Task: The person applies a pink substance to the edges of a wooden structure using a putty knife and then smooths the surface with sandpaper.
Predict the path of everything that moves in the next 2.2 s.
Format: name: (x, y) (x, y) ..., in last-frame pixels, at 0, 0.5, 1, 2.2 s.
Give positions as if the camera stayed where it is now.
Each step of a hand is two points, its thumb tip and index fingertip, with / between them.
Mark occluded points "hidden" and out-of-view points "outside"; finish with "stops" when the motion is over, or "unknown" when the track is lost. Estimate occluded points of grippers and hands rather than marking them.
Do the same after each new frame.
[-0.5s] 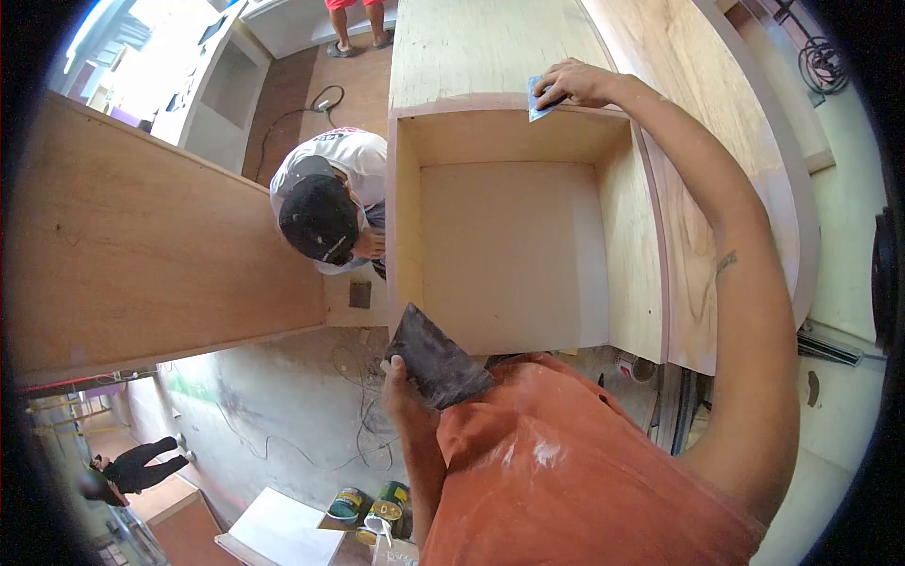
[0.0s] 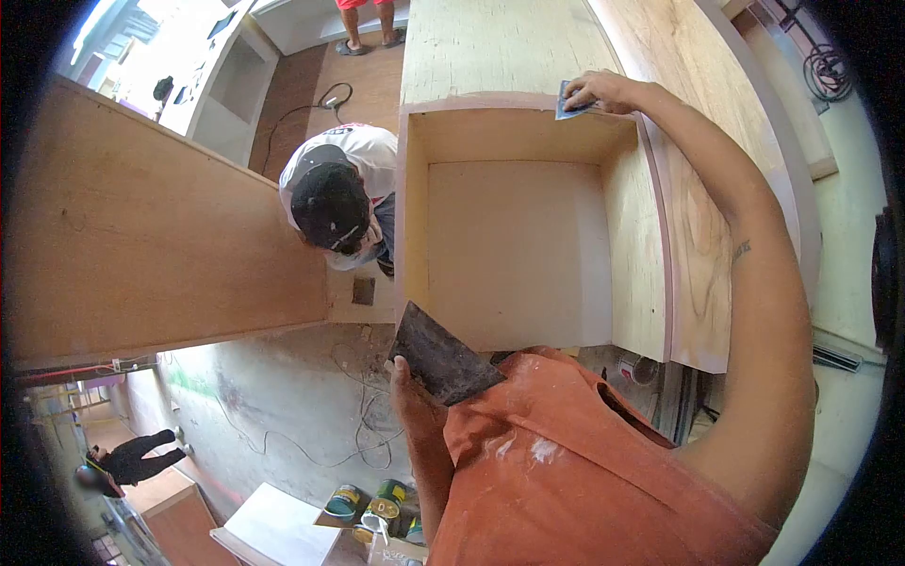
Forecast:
dark wide metal putty blade: (441, 359) (436, 310) (457, 326) (431, 273)
small blue putty scraper: (570, 100) (532, 118) (554, 120) (499, 285)
left hand: (392, 358)/(410, 336) (392, 308)/(410, 285) (403, 324)/(416, 293) (404, 284)/(421, 261)
right hand: (597, 111)/(565, 109) (537, 141)/(516, 113) (553, 136)/(537, 116) (491, 280)/(481, 250)

